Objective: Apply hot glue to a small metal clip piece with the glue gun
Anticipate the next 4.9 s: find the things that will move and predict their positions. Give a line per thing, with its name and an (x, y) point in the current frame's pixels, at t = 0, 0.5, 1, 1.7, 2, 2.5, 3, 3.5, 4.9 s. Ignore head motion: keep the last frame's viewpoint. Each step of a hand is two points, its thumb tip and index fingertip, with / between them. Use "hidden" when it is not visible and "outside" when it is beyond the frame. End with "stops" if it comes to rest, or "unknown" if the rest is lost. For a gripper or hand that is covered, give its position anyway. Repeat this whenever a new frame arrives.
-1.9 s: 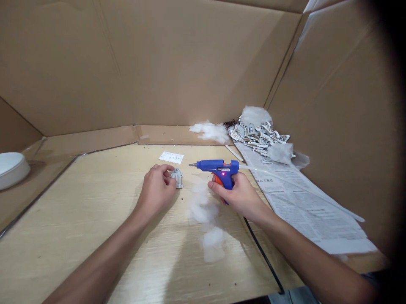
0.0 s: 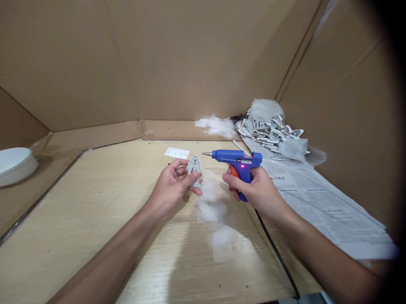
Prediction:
small pointed metal clip piece: (195, 171) (195, 168) (183, 174) (177, 176) (177, 176) (177, 176) (177, 176) hidden hidden
left hand: (204, 171)/(195, 167) (199, 173)/(195, 167) (183, 174)/(183, 172) (190, 170)/(193, 167) (194, 167)/(194, 166) (192, 169)/(193, 169) (196, 166)/(194, 167) (198, 163)/(194, 172) (201, 168)/(195, 170)

